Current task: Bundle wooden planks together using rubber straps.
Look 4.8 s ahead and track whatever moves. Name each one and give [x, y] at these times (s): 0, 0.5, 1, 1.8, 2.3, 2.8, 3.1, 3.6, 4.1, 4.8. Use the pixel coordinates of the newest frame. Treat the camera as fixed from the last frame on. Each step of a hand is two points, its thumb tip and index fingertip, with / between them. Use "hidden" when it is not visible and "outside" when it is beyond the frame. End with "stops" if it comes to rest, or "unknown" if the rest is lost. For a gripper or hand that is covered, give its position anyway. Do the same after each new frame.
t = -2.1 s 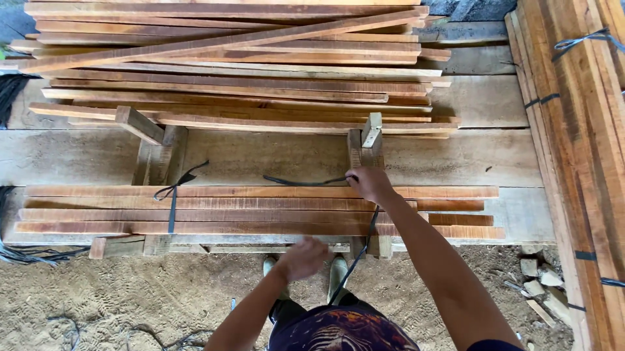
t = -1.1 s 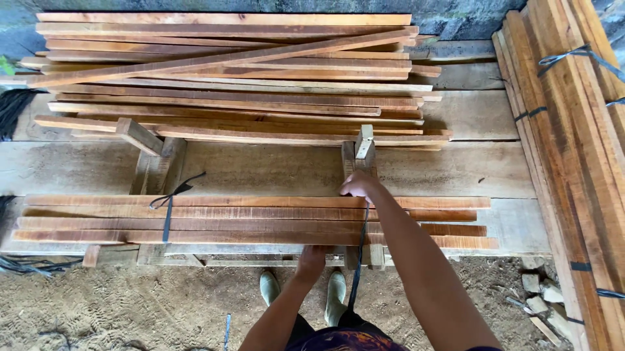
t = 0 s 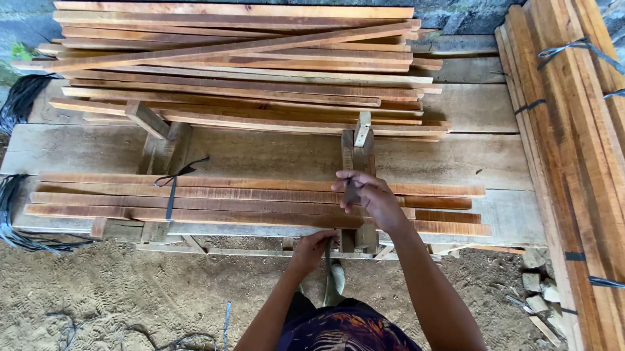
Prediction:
black rubber strap: [347, 205] [340, 203] [324, 202] [331, 186] [331, 181] [329, 194] [331, 196] [327, 189] [327, 188] [331, 191]
left hand: [328, 240]/[338, 230] [329, 224]/[335, 224] [314, 199]/[324, 191] [335, 185]/[331, 186] [336, 179]/[335, 180] [330, 191]/[334, 196] [328, 188]/[341, 196] [329, 173]/[337, 175] [330, 174]/[335, 167] [314, 180]/[317, 185]
right hand: [353, 188]/[339, 174] [338, 180]/[336, 191] [329, 174]/[340, 193] [345, 166]/[339, 164] [342, 170]/[336, 176] [344, 179]/[346, 181] [339, 172]/[346, 174] [341, 162]/[350, 170] [343, 163]/[342, 161] [339, 162]/[340, 164]

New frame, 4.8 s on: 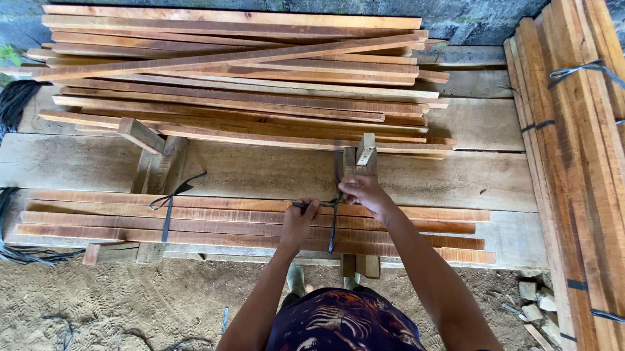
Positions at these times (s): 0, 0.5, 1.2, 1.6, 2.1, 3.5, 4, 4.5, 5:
black rubber strap: [334, 214] [337, 214] [336, 206] [332, 203] [332, 209] [335, 206] stops
left hand: [317, 202]/[320, 207] [322, 202]/[326, 204] [319, 177]/[326, 185] [317, 183]/[320, 196] [322, 189]/[324, 200] [324, 211]/[321, 210] [324, 193]/[334, 200] [329, 194]/[328, 214] [332, 196]/[336, 216]
right hand: [343, 185]/[343, 185] [334, 186]/[340, 200] [341, 160]/[338, 163] [346, 151]/[339, 157] [334, 150]/[329, 165] [316, 164]/[320, 172] [346, 169]/[339, 175] [337, 164]/[339, 174] [318, 175]/[324, 185]

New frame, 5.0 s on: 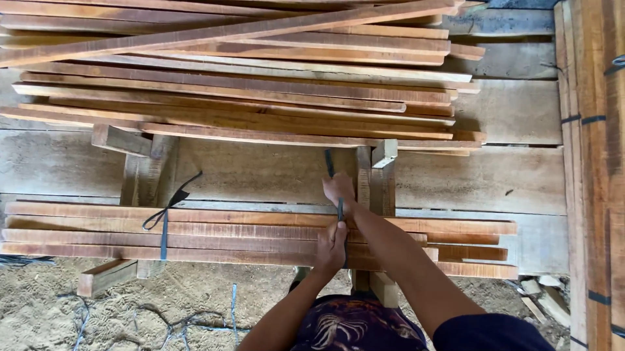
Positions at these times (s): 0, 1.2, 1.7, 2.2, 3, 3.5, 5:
black rubber strap: [341, 216] [340, 222] [346, 227] [347, 235] stops
left hand: [340, 219]/[344, 242] [336, 227]/[344, 242] [344, 218]/[342, 235] [334, 193]/[335, 211] [348, 213]/[343, 225] [350, 219]/[349, 224] [353, 225]/[348, 220]
right hand: [323, 180]/[329, 189] [322, 190]/[325, 190] [360, 172]/[354, 189] [357, 240]/[349, 230] [357, 243]/[349, 226] [382, 227]/[371, 230] [356, 232]/[354, 221]

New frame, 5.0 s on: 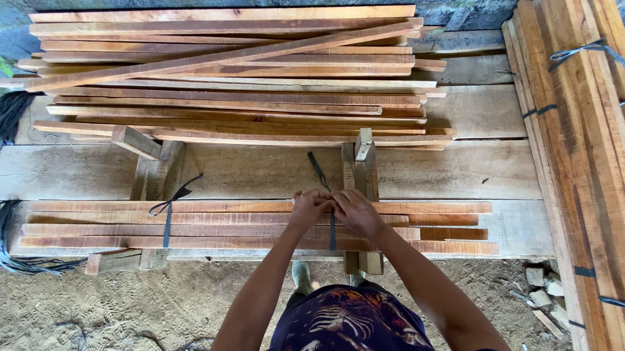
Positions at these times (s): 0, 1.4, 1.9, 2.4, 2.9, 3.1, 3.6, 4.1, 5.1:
black rubber strap: [332, 210] [334, 207] [335, 210] [334, 210] [329, 211] [328, 210] [328, 211] [333, 220] [330, 196]
left hand: [333, 202]/[329, 199] [330, 201]/[317, 199] [336, 207]/[331, 200] [330, 207]/[328, 208] [326, 214]/[324, 221] [327, 213]/[325, 221] [322, 219]/[317, 221] [266, 204]/[261, 201] [217, 226]/[207, 200]
right hand: [335, 206]/[333, 197] [340, 199]/[339, 199] [337, 201]/[342, 195] [334, 194]/[338, 195] [327, 176]/[323, 173] [326, 175]/[319, 170] [326, 176]/[329, 179] [331, 172]/[335, 182] [307, 219]/[323, 195]

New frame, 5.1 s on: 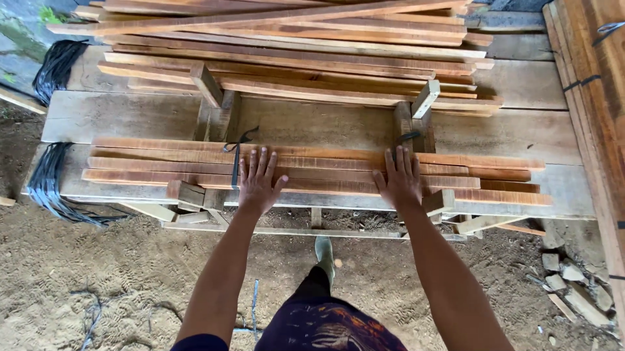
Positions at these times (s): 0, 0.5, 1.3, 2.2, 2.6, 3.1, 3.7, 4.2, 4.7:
bundle of wooden planks: [312, 172] [311, 169] [305, 166] [320, 144] [319, 143] [316, 145] [317, 135] [317, 149] [317, 144]
black rubber strap: [402, 144] [402, 144] [394, 146] [397, 163] [407, 144] [407, 150] [408, 139] [407, 156] [405, 154]
left hand: [286, 176]/[275, 152] [265, 186]/[283, 157] [260, 180]/[281, 152] [274, 148]/[283, 130] [327, 155]/[328, 133] [328, 157]/[323, 139] [323, 150]/[318, 131] [331, 160]/[326, 139] [390, 162]/[391, 136]
right hand: [375, 171]/[388, 150] [380, 200]/[385, 162] [392, 189]/[384, 154] [375, 155]/[385, 134] [341, 158]/[348, 134] [417, 161]/[426, 141] [434, 152]/[446, 135] [434, 164]/[443, 146] [412, 162]/[413, 133]

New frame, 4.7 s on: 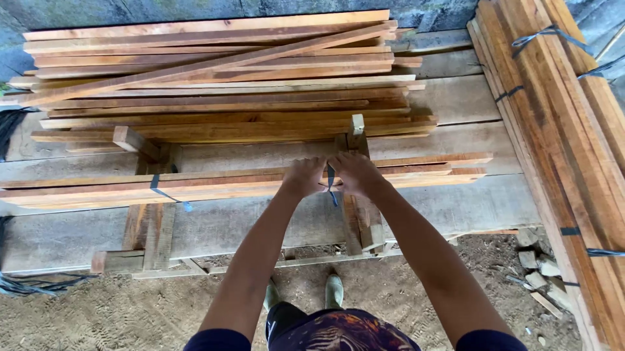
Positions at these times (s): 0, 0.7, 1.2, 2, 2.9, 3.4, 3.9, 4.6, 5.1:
bundle of wooden planks: [242, 182] [241, 185] [249, 181] [259, 180] [252, 180] [250, 180] [231, 189] [198, 186] [215, 182]
black rubber strap: [331, 180] [329, 180] [336, 178] [330, 175] [317, 173] [312, 175] [280, 187] [228, 181] [246, 178]
left hand: [322, 189]/[319, 164] [321, 187]/[320, 164] [325, 187]/[325, 162] [178, 197]/[172, 173] [154, 198]/[148, 176] [153, 201]/[143, 177] [109, 205]/[100, 177] outside/[23, 177] [35, 182]/[50, 179]
right hand: [338, 188]/[334, 160] [404, 185]/[404, 163] [390, 185]/[398, 161] [245, 191]/[254, 170] [209, 193]/[221, 174] [204, 196]/[221, 177] [159, 201]/[175, 178] [77, 204]/[83, 177] [62, 205]/[77, 181]

